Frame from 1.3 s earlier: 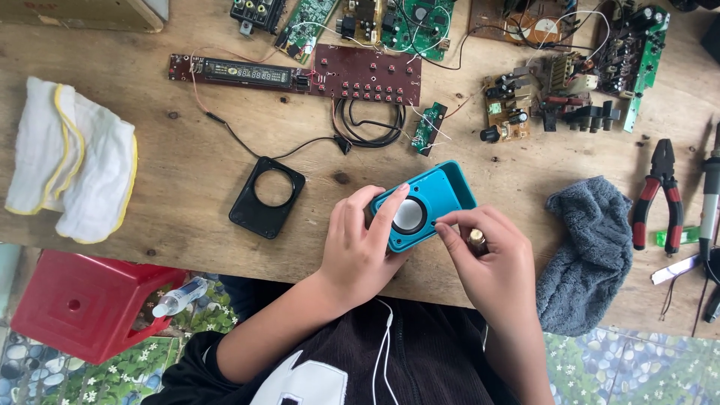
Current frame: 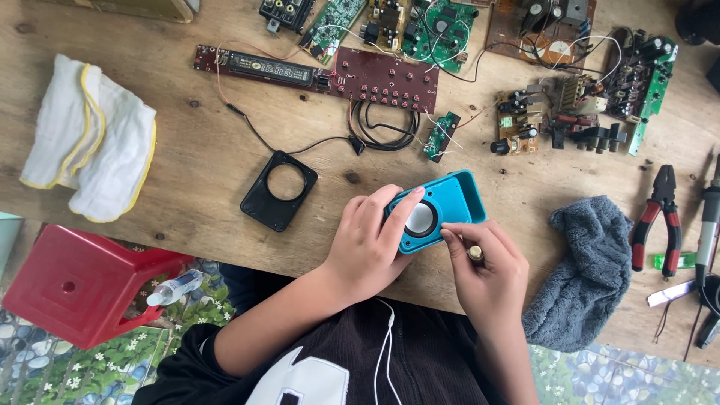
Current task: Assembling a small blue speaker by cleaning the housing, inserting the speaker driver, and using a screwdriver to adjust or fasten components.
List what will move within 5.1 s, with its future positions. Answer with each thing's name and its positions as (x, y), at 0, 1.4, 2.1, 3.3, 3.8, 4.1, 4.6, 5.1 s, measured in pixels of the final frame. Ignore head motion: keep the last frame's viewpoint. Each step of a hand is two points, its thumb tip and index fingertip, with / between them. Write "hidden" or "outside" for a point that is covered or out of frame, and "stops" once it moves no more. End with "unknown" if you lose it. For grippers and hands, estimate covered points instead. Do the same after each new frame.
small blue speaker housing: (436, 211) (445, 211) (452, 201) (453, 205) (468, 212) (472, 222) (474, 229) (474, 232)
clear-handled screwdriver with brass cap: (475, 252) (490, 242) (493, 228) (497, 241) (495, 237) (505, 249) (516, 254) (514, 251)
left hand: (411, 235)/(420, 192) (439, 239)/(434, 218) (453, 228)/(450, 230) (462, 232)/(473, 232) (467, 237)/(476, 239) (465, 241)/(488, 237) (475, 247)/(493, 242) (481, 258)/(487, 247)
right hand: (445, 230)/(442, 228) (618, 271)/(567, 294) (510, 237)/(471, 193) (491, 249)/(509, 222) (480, 239)/(504, 229) (508, 258)/(509, 236) (487, 250)/(547, 256) (515, 259)/(532, 248)

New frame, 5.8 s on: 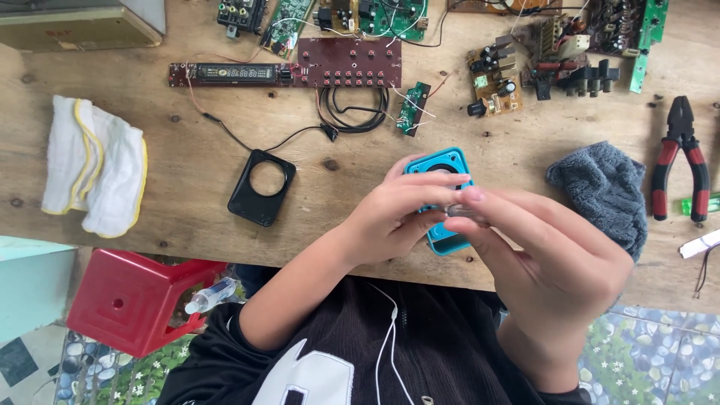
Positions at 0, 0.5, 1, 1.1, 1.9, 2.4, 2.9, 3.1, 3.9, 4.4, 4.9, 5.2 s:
small blue speaker housing: (443, 198) (444, 201) (444, 203) (444, 204) (448, 203) (449, 202) (449, 200) (447, 203) (451, 220) (454, 220) (450, 228) (455, 219)
clear-handled screwdriver with brass cap: (460, 210) (457, 232) (469, 225) (467, 225) (471, 215) (460, 225) (450, 218) (456, 226) (465, 233) (472, 235) (717, 303) (508, 179)
left hand: (442, 211)/(462, 203) (440, 212)/(457, 217) (443, 212)/(454, 215) (443, 215)/(451, 211) (450, 213)/(458, 211) (442, 216)/(457, 208) (439, 216)/(450, 203) (439, 214)/(458, 206) (446, 217)/(457, 210) (446, 219)/(463, 212) (458, 279)/(453, 172) (458, 284)/(448, 169)
right hand: (452, 212)/(473, 196) (474, 230)/(461, 211) (469, 207)/(498, 195) (484, 217)/(479, 176) (476, 217)/(468, 193) (440, 222)/(468, 210) (467, 227)/(457, 212) (465, 226)/(463, 216) (469, 235)/(456, 190) (456, 225)/(470, 206) outside/(702, 283) (510, 187)/(546, 150)

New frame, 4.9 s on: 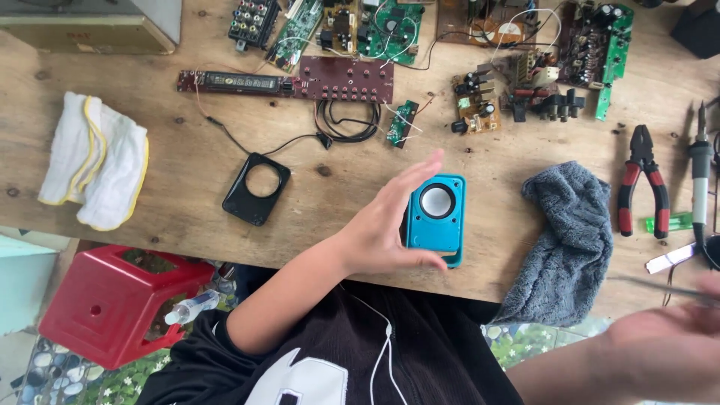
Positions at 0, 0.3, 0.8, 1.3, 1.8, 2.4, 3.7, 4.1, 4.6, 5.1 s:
small blue speaker housing: (435, 219) (442, 213) (383, 203) (371, 198) (372, 193) (364, 195) (333, 179) stops
black speaker front cover with round hole: (255, 190) (255, 190) (255, 190) (255, 190) (255, 190) (255, 190) (360, 252) (393, 221) (375, 203) (371, 200)
clear-handled screwdriver with brass cap: (669, 289) (487, 181) (524, 186) (464, 213) (405, 201) (425, 206) (420, 163) stops
left hand: (443, 270)/(440, 170) (443, 280)/(435, 169) (392, 262)/(365, 163) (390, 257)/(337, 153) (389, 256)/(343, 151) (385, 256)/(348, 161) (344, 221)/(364, 221) (302, 226)/(329, 190) (318, 193)/(329, 157) (332, 193)/(341, 159)
right hand: (708, 289)/(662, 282) (492, 193)/(523, 159) (523, 230)/(528, 220) (466, 230)/(452, 229) (448, 224)/(442, 228) (460, 226)/(457, 237) (333, 285)/(339, 225) (380, 274)/(372, 198) (370, 246)/(358, 187) (363, 239)/(360, 175)

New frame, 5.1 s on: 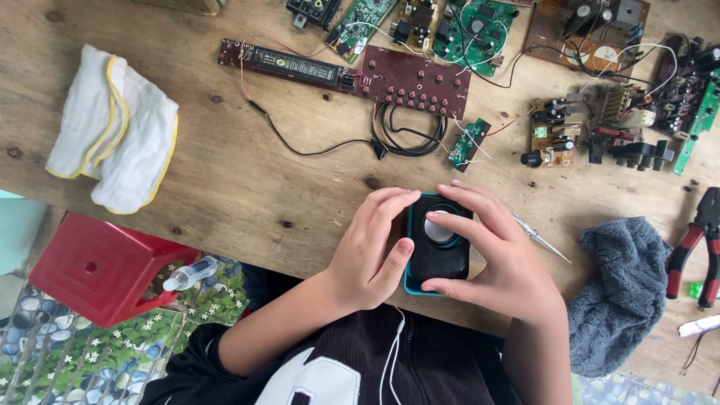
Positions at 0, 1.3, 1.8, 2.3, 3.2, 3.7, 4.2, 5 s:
small blue speaker housing: (434, 243) (434, 243) (434, 243) (436, 246) (447, 244) (444, 246) (442, 245) (445, 232)
black speaker front cover with round hole: (439, 244) (417, 246) (427, 246) (436, 247) (443, 244) (443, 245) (442, 245) (445, 233)
clear-handled screwdriver with brass cap: (533, 235) (533, 235) (533, 235) (525, 231) (553, 241) (495, 206) (477, 188) (488, 240)
left hand: (407, 241)/(415, 194) (371, 220)/(382, 182) (363, 216)/(376, 182) (444, 320)/(424, 202) (451, 301)/(413, 186) (451, 302)/(412, 186) (448, 301)/(409, 187) (453, 278)/(413, 191)
right hand: (423, 286)/(433, 215) (411, 250)/(430, 188) (381, 251)/(402, 175) (528, 251)/(540, 229) (556, 227)/(538, 198) (542, 194)/(534, 163) (522, 178)/(515, 148) (527, 217)/(517, 193)

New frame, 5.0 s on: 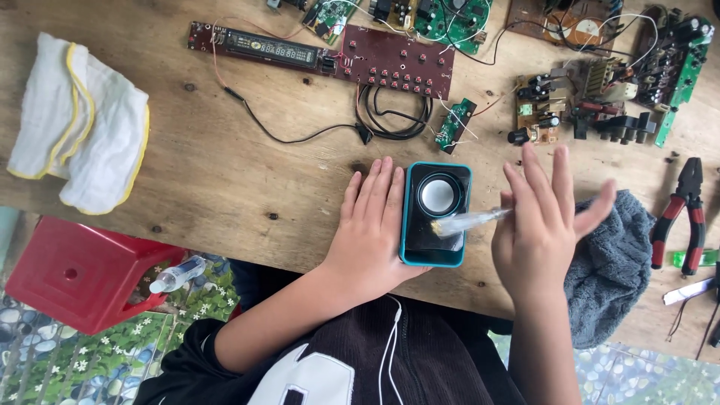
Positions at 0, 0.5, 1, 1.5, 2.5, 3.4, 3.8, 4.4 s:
small blue speaker housing: (435, 214) (435, 213) (436, 213) (436, 211) (439, 209) (431, 236) (456, 234) (461, 228)
black speaker front cover with round hole: (435, 215) (435, 214) (436, 214) (437, 212) (439, 210) (429, 246) (450, 253) (457, 239)
clear-handled screwdriver with brass cap: (478, 219) (481, 248) (473, 235) (509, 252) (569, 210) (519, 232) stops
left hand: (445, 260)/(400, 174) (436, 262)/(399, 172) (437, 258)/(399, 173) (441, 252)/(399, 172) (443, 269)/(393, 178) (447, 279)/(419, 247) (449, 272)/(462, 251) (461, 272)/(462, 238)
right hand: (516, 195)/(505, 171) (521, 220)/(510, 184) (525, 201)/(516, 166) (538, 225)/(539, 189) (565, 221)/(567, 207) (443, 313)/(466, 219) (447, 284)/(493, 211) (450, 271)/(494, 200)

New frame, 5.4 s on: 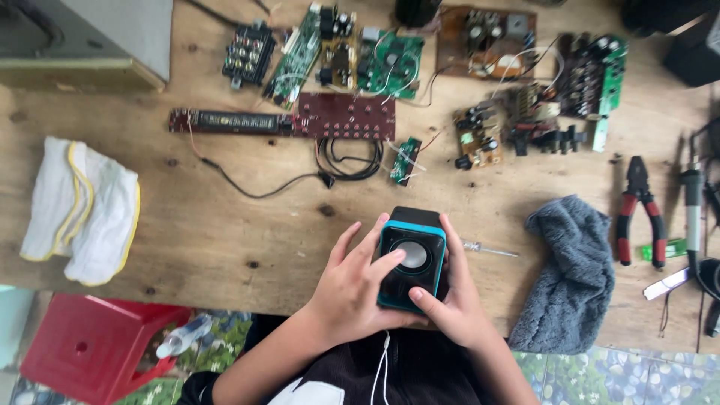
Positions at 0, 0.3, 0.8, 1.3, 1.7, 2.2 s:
small blue speaker housing: (411, 259) (403, 270) (422, 310) (573, 155) outside outside
black speaker front cover with round hole: (409, 268) (397, 289) (470, 232) (555, 166) (603, 67) outside
left hand: (424, 318)/(399, 255) (412, 309)/(380, 217) (406, 327)/(385, 242) (389, 290)/(358, 221) (387, 252)/(376, 219) (400, 270)/(385, 217)
right hand: (414, 289)/(444, 219) (408, 317)/(432, 225) (409, 342)/(426, 265) (574, 171)/(610, 119) outside (641, 5)/outside

